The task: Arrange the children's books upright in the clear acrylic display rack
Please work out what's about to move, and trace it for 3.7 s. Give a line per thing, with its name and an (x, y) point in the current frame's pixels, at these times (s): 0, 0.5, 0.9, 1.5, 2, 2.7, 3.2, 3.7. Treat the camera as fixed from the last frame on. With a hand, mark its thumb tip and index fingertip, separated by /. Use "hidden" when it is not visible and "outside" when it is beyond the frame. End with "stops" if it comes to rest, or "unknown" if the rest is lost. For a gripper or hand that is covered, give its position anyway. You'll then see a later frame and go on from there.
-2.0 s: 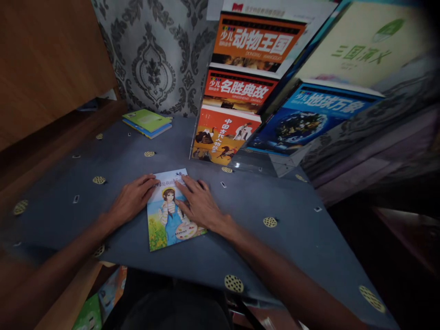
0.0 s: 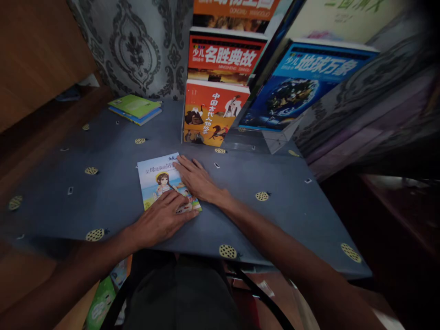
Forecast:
children's book with girl on cover: (168, 188) (168, 188) (168, 188) (167, 187) (170, 182) (177, 185) stops
left hand: (187, 217)/(198, 213) (167, 197)/(174, 186) (155, 191)/(153, 173) (159, 168)/(153, 151) (157, 163)/(155, 159) (187, 171)/(177, 181) (189, 176)/(184, 180) (191, 181)/(184, 186)
right hand: (181, 176)/(171, 165) (185, 198)/(179, 182) (187, 200)/(180, 184) (190, 196)/(183, 188) (189, 190)/(195, 167) (189, 190)/(181, 171) (190, 190)/(181, 172) (186, 194)/(186, 183)

